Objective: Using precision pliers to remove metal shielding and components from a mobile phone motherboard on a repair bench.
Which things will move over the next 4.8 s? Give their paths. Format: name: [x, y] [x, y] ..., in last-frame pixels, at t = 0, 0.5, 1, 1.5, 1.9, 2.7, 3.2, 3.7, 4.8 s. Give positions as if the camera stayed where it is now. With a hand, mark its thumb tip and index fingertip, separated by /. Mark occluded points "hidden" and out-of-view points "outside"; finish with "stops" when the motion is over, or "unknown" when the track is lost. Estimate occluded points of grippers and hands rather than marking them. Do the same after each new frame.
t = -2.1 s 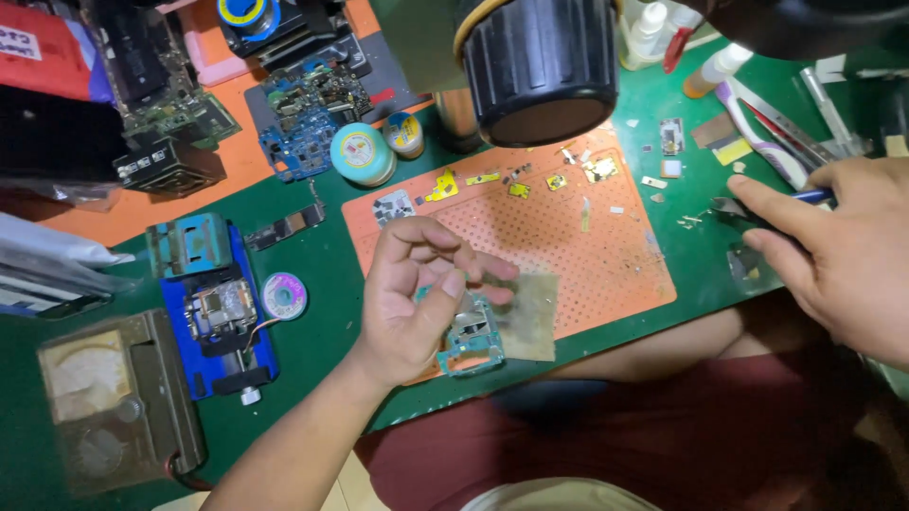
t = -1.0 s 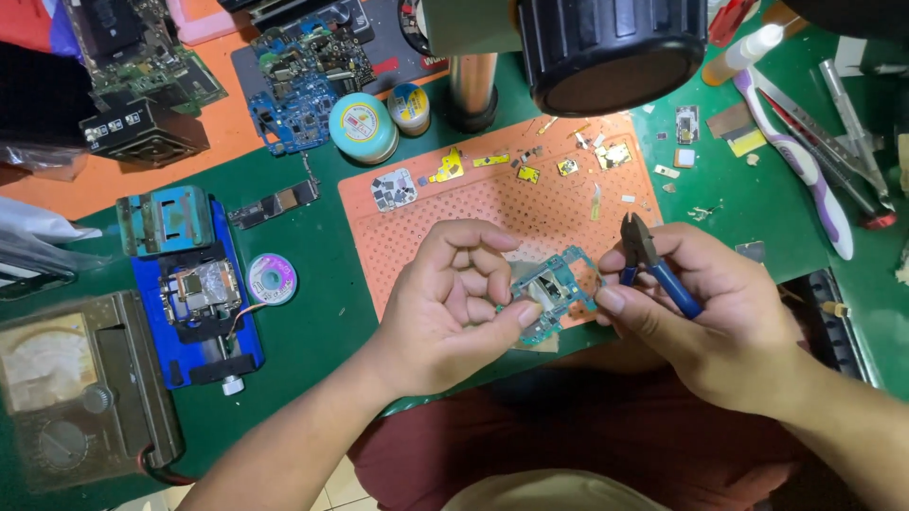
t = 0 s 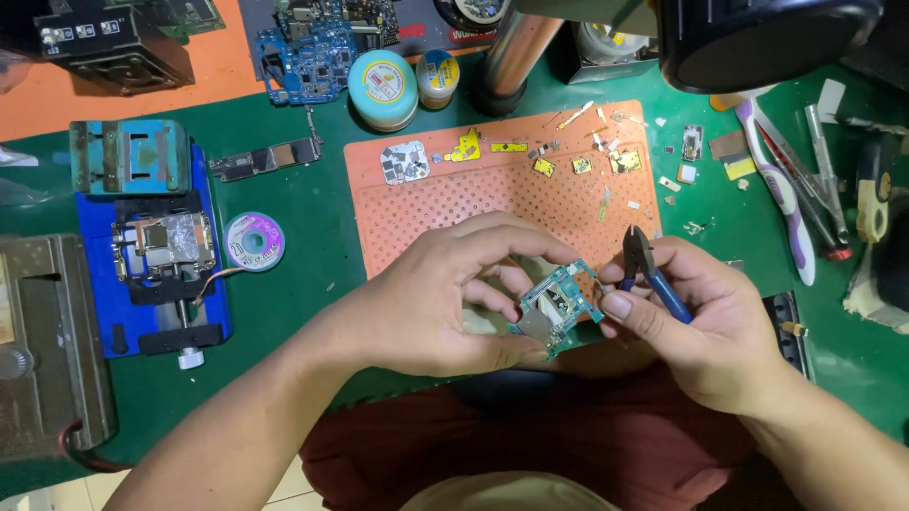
blue-handled cutting pliers: [653, 275] [668, 305] [672, 291] [675, 289] [684, 292] [551, 291] [541, 289] [540, 289] [543, 281]
teal phone motherboard: [555, 305] [558, 305] [560, 313] [569, 330] [545, 298] [474, 304] stops
left hand: [536, 360]/[568, 263] [524, 320]/[560, 249] [528, 327]/[557, 232] [543, 427]/[599, 271] [530, 344]/[557, 258] [478, 317]/[463, 263] [477, 310]/[456, 259] [478, 307]/[454, 260] [469, 307]/[465, 256]
right hand: [617, 310]/[613, 280] [617, 323]/[630, 286] [631, 320]/[632, 278] [634, 329]/[626, 291] [663, 320]/[661, 268] [560, 302]/[537, 252] [555, 302]/[530, 253] [554, 288]/[528, 252] [551, 278]/[528, 245]

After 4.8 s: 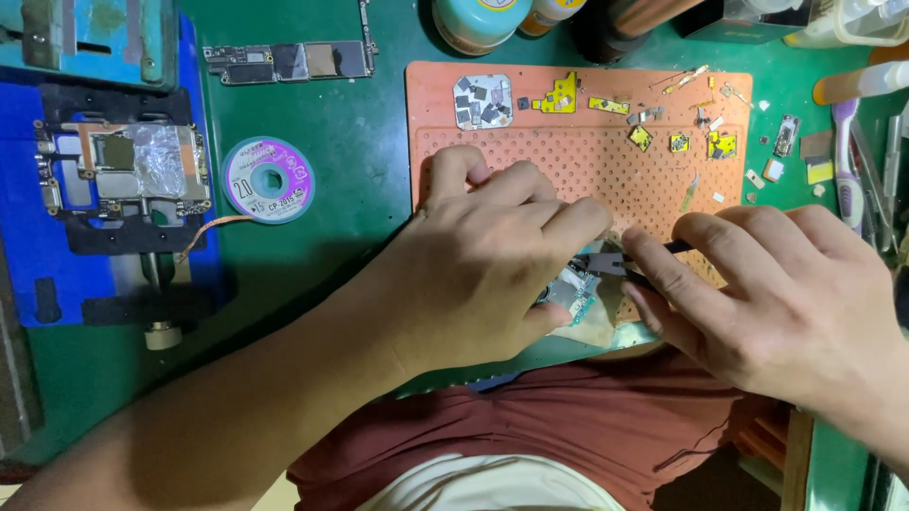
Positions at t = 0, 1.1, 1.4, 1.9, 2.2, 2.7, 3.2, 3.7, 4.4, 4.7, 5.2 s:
blue-handled cutting pliers: [639, 267] [670, 285] [702, 457] outside outside outside outside outside stops
teal phone motherboard: [574, 284] [595, 296] [678, 503] outside outside outside outside outside outside stops
left hand: [559, 288]/[594, 231] [576, 322]/[629, 229] outside/[668, 470] outside outside outside outside outside outside outside outside
right hand: [645, 263]/[636, 222] [667, 282]/[667, 244] [702, 468]/[712, 427] outside outside outside outside outside outside stops

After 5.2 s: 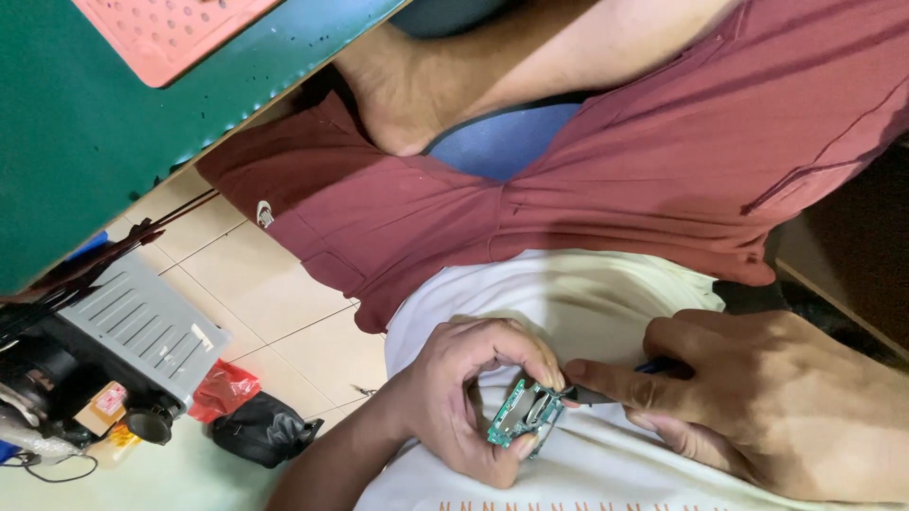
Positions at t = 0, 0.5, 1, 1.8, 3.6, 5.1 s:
blue-handled cutting pliers: [619, 389] [617, 368] [622, 374] [628, 387] [701, 185] [612, 207]
teal phone motherboard: [524, 413] [522, 398] [519, 412] [499, 399] [454, 353] [513, 311]
left hand: [526, 448]/[539, 377] [527, 430]/[529, 352] [540, 433]/[521, 374] [521, 412]/[486, 359] [506, 364]/[408, 328] [511, 351]/[457, 286]
right hand: [651, 424]/[586, 382] [651, 400]/[579, 349] [647, 408]/[575, 357] [659, 412]/[589, 365] [647, 262]/[622, 172] [575, 280]/[549, 235]

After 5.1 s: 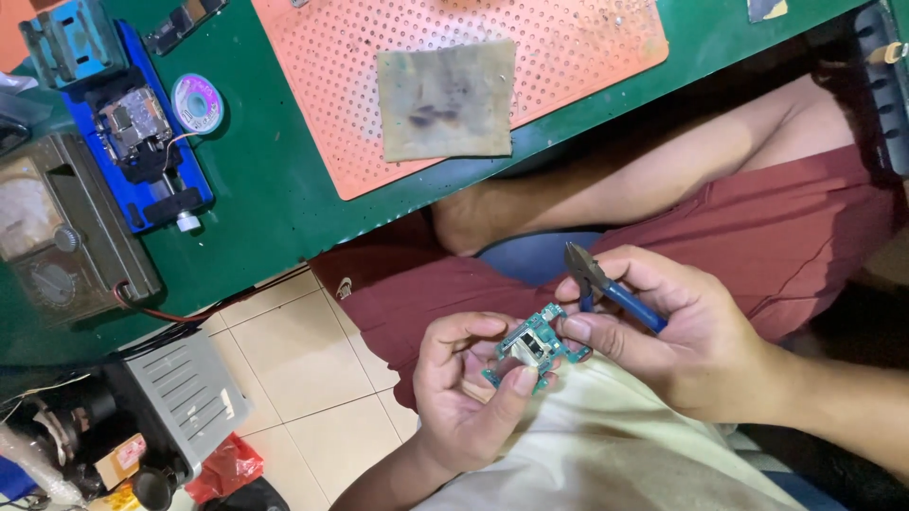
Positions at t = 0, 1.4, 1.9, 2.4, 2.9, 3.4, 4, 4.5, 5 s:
blue-handled cutting pliers: [611, 287] [620, 304] [630, 320] [640, 368] [617, 354] [605, 345] [590, 368] [592, 363] [575, 366]
teal phone motherboard: [533, 351] [550, 371] [572, 386] [553, 395] [525, 352] [519, 357] [514, 367] [516, 363] [522, 372]
left hand: [528, 380]/[495, 327] [524, 414]/[514, 344] [515, 406]/[523, 367] [525, 416]/[518, 344] [493, 386]/[496, 299] [489, 392]/[488, 304] [492, 413]/[474, 308] [488, 395]/[499, 290] [504, 412]/[504, 304]
right hand: [580, 335]/[565, 300] [591, 340]/[574, 306] [600, 347]/[595, 317] [628, 386]/[604, 353] [606, 381]/[582, 314] [603, 367]/[583, 298] [593, 389]/[572, 314] [596, 380]/[579, 309] [573, 379]/[566, 316]

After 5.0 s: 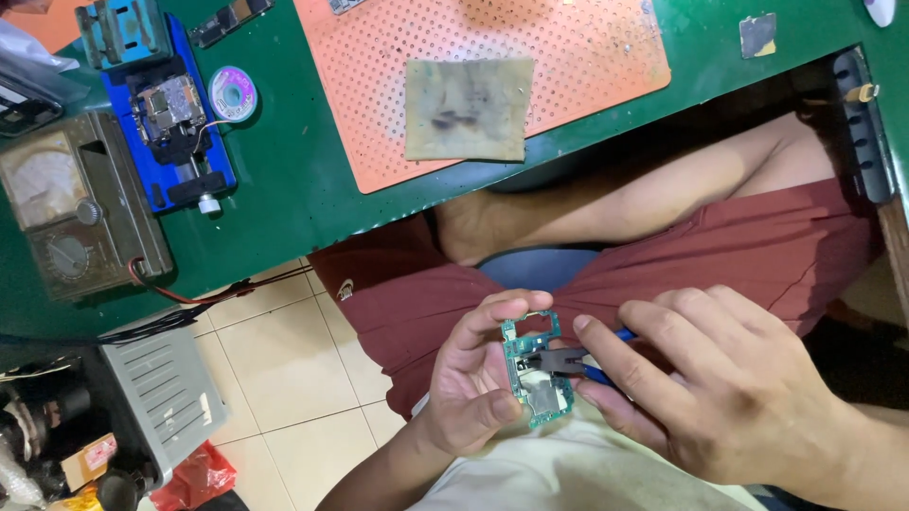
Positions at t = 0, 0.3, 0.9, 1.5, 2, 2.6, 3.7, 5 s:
blue-handled cutting pliers: [588, 365] [587, 365] [590, 366] [615, 361] [585, 374] [590, 376] [592, 379] [586, 396]
teal phone motherboard: [537, 369] [538, 369] [542, 368] [530, 380] [539, 380] [544, 385] [548, 389] [511, 398]
left hand: [518, 406]/[520, 304] [518, 409]/[521, 306] [535, 406]/[523, 309] [518, 405]/[530, 316] [518, 413]/[527, 314] [524, 419]/[531, 321] [528, 422]/[539, 325] [519, 419]/[533, 365]
right hand: [584, 378]/[582, 316] [585, 376]/[581, 320] [594, 368]/[596, 326] [619, 373]/[618, 325] [590, 375]/[593, 333] [593, 374]/[596, 334] [594, 378]/[597, 337] [607, 432]/[553, 355]

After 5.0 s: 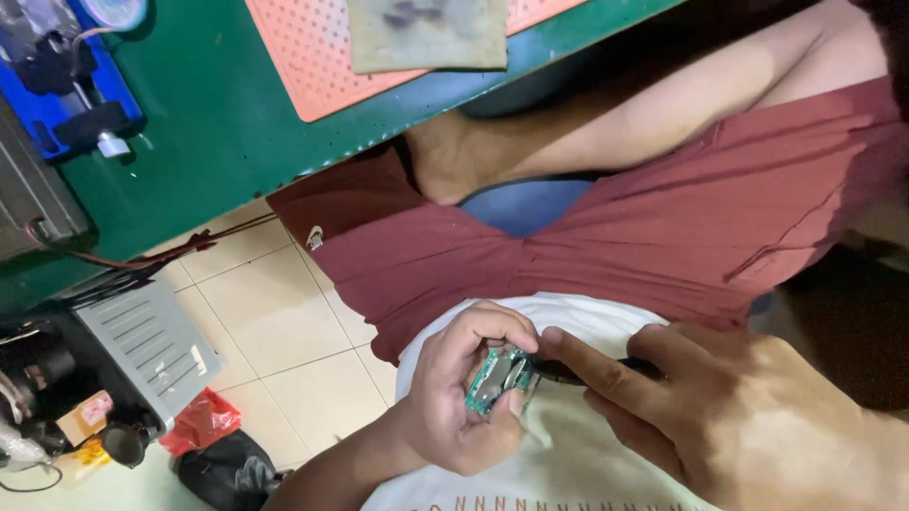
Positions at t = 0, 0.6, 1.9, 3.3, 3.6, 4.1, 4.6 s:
blue-handled cutting pliers: [585, 373] [608, 416] [611, 411] [604, 353] [598, 351] [595, 360] [614, 345]
teal phone motherboard: [500, 382] [531, 406] [534, 401] [512, 372] [508, 368] [509, 375] [502, 373]
left hand: [509, 403]/[524, 343] [534, 429]/[555, 389] [532, 427]/[559, 394] [531, 406]/[507, 320] [526, 399]/[508, 324] [528, 401]/[506, 330] [521, 401]/[497, 330]
right hand: [609, 412]/[547, 330] [639, 453]/[574, 395] [665, 461]/[583, 402] [619, 369]/[602, 327] [615, 367]/[598, 326] [609, 370]/[595, 333] [630, 357]/[611, 316]

